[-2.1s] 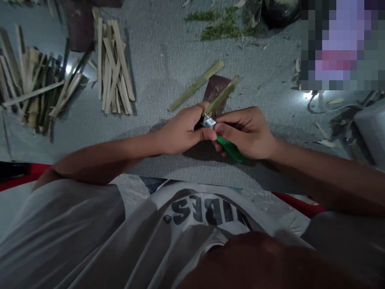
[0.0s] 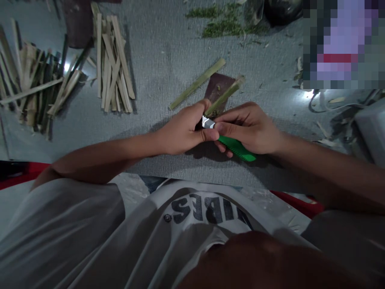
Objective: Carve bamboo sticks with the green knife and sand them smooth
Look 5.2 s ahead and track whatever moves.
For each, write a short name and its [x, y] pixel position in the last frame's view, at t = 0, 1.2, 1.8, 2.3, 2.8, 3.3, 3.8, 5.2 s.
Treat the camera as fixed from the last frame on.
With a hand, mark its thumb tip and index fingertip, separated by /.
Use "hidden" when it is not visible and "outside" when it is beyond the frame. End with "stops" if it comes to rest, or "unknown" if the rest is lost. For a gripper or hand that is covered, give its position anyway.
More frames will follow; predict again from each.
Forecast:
green utility knife: [229, 140] [226, 137] [226, 135] [228, 134] [228, 135] [227, 134] [252, 107] [230, 138]
flat bamboo stick: [221, 99] [220, 95] [219, 93] [219, 90] [221, 92] [219, 93] [226, 101] [237, 90]
left hand: [225, 142]/[203, 122] [234, 137]/[201, 129] [233, 133]/[203, 129] [229, 128]/[208, 120] [231, 130]/[208, 121] [234, 133]/[208, 131] [221, 134]/[217, 118] [231, 127]/[205, 116]
right hand: [200, 133]/[214, 144] [200, 125]/[217, 139] [200, 123]/[218, 138] [202, 117]/[218, 133] [201, 122]/[216, 136] [205, 118]/[221, 134] [228, 82]/[240, 100] [199, 119]/[215, 138]

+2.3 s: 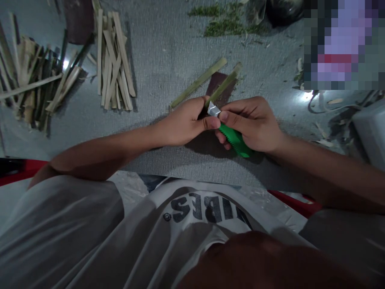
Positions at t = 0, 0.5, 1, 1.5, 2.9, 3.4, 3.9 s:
green utility knife: [229, 132] [229, 134] [229, 133] [253, 107] [231, 136] [232, 138] [229, 133]
flat bamboo stick: [220, 89] [222, 92] [220, 92] [227, 100] [238, 89] [239, 90] [230, 89]
left hand: [230, 127]/[209, 119] [232, 129]/[209, 120] [235, 132]/[208, 130] [221, 134]/[218, 118] [231, 126]/[205, 115] [231, 131]/[206, 116] [232, 125]/[205, 114]
right hand: [204, 116]/[219, 132] [202, 120]/[217, 135] [206, 117]/[222, 133] [230, 80]/[241, 100] [200, 117]/[215, 137] [200, 119]/[217, 139] [202, 111]/[223, 133]

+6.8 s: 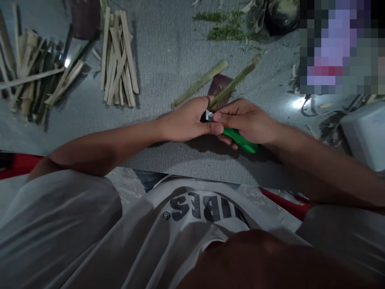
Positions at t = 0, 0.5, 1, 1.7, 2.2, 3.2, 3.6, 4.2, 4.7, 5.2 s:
green utility knife: [231, 133] [230, 132] [249, 102] [232, 131] [230, 133] [239, 120] [235, 125] [235, 128] [240, 124] [244, 114]
flat bamboo stick: [233, 83] [233, 81] [236, 88] [242, 82] [242, 92] [239, 80] [237, 81] [236, 77] [234, 76] [230, 76]
left hand: [230, 134]/[222, 119] [231, 129]/[213, 121] unknown
right hand: [203, 114]/[221, 134] [203, 109]/[219, 133] [229, 71]/[241, 105] [206, 109]/[215, 130] [207, 111]/[222, 135] [216, 98]/[225, 124] [209, 98]/[226, 124] [206, 100]/[227, 125] [206, 99]/[225, 121] [206, 92]/[223, 117]

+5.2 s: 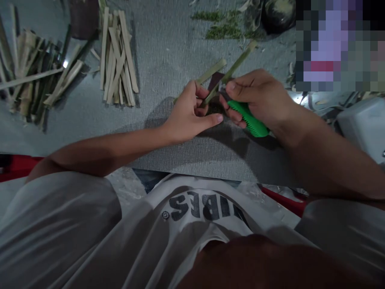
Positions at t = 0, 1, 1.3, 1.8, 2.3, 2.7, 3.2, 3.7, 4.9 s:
green utility knife: [243, 112] [235, 124] [236, 120] [256, 93] [263, 80] [246, 111] [238, 102] [271, 64] [253, 56]
flat bamboo stick: [228, 75] [229, 78] [226, 76] [221, 82] [223, 74] [228, 78] [227, 77] [218, 70] [198, 66]
left hand: [226, 117]/[205, 101] [207, 110]/[203, 104] [207, 110]/[203, 102] [211, 113]/[203, 103] [216, 93]/[199, 104] [222, 98]/[208, 114] [224, 98]/[209, 114] [216, 92]/[206, 107] [202, 75]/[205, 80]
right hand: [205, 91]/[223, 115] [205, 93]/[221, 117] [209, 86]/[224, 112] [240, 39]/[238, 90] [278, 27]/[259, 69] [221, 83]/[223, 109] [222, 80]/[237, 100] [275, 47]/[260, 55] [236, 65]/[234, 64]

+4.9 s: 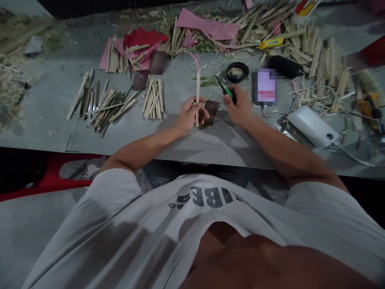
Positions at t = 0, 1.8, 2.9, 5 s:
green utility knife: [227, 91] [189, 76] [207, 36] hidden
flat bamboo stick: [198, 96] [170, 92] [181, 106] [178, 114]
left hand: [200, 101]/[202, 103] [175, 98]/[171, 97] [175, 110]/[169, 112] [171, 118]/[164, 120]
right hand: [218, 95]/[219, 96] [184, 82]/[192, 80] [205, 51]/[207, 54] [176, 49]/[187, 60]

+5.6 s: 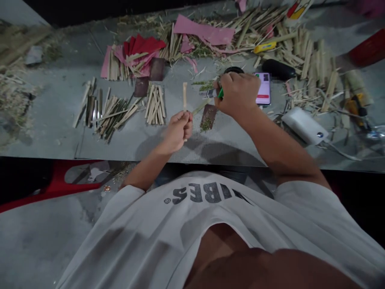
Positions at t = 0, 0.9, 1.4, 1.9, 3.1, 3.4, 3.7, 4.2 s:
green utility knife: [221, 92] [241, 113] [228, 113] [231, 112] [221, 123] [231, 115] [246, 99] [224, 108]
flat bamboo stick: [185, 108] [187, 98] [189, 100] [189, 98] [192, 108] [198, 105] [193, 101] [198, 102]
left hand: [190, 110]/[187, 121] [211, 116]/[197, 109] [210, 112]/[200, 104] [209, 126]/[201, 103] [210, 130]/[204, 117] [208, 127]/[203, 118] [200, 105]/[197, 112] [200, 108]/[203, 115]
right hand: [215, 86]/[215, 88] [240, 85]/[217, 80] [229, 91]/[208, 85] [230, 90]/[212, 84] [225, 98]/[201, 97] [238, 88]/[228, 108] [246, 79]/[242, 103] [215, 103]/[213, 108]

